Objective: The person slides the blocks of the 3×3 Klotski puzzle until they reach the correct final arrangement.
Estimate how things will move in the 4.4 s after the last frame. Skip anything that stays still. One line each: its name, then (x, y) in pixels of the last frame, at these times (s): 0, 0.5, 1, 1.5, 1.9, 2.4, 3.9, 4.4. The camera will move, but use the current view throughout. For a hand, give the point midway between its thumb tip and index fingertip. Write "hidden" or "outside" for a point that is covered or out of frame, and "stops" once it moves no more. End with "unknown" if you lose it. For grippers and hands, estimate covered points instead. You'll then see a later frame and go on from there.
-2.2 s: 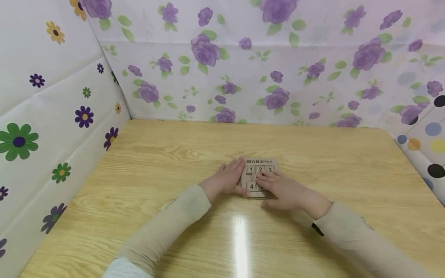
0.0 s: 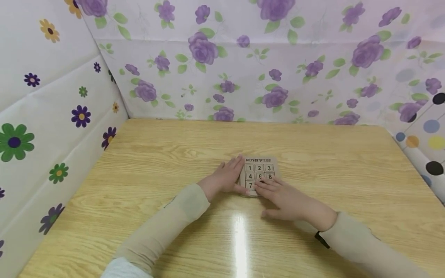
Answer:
wooden number 6 tile: (260, 177) (260, 177) (260, 177) (260, 177) (260, 177) (260, 177) hidden (270, 171)
wooden number 5 tile: hidden (270, 186) (262, 186) (260, 186) (260, 186) (260, 186) (260, 176) (261, 170)
wooden number 8 tile: (270, 177) (270, 177) (270, 177) (270, 182) (270, 186) hidden hidden hidden
right hand: (255, 197) (269, 196) (260, 195) unknown

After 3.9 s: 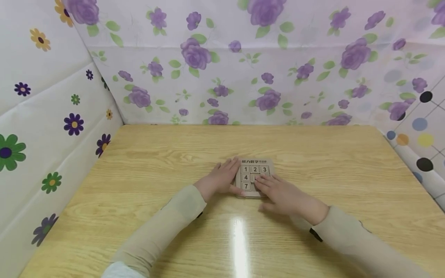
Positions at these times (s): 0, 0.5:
right hand: (253, 192) (261, 188)

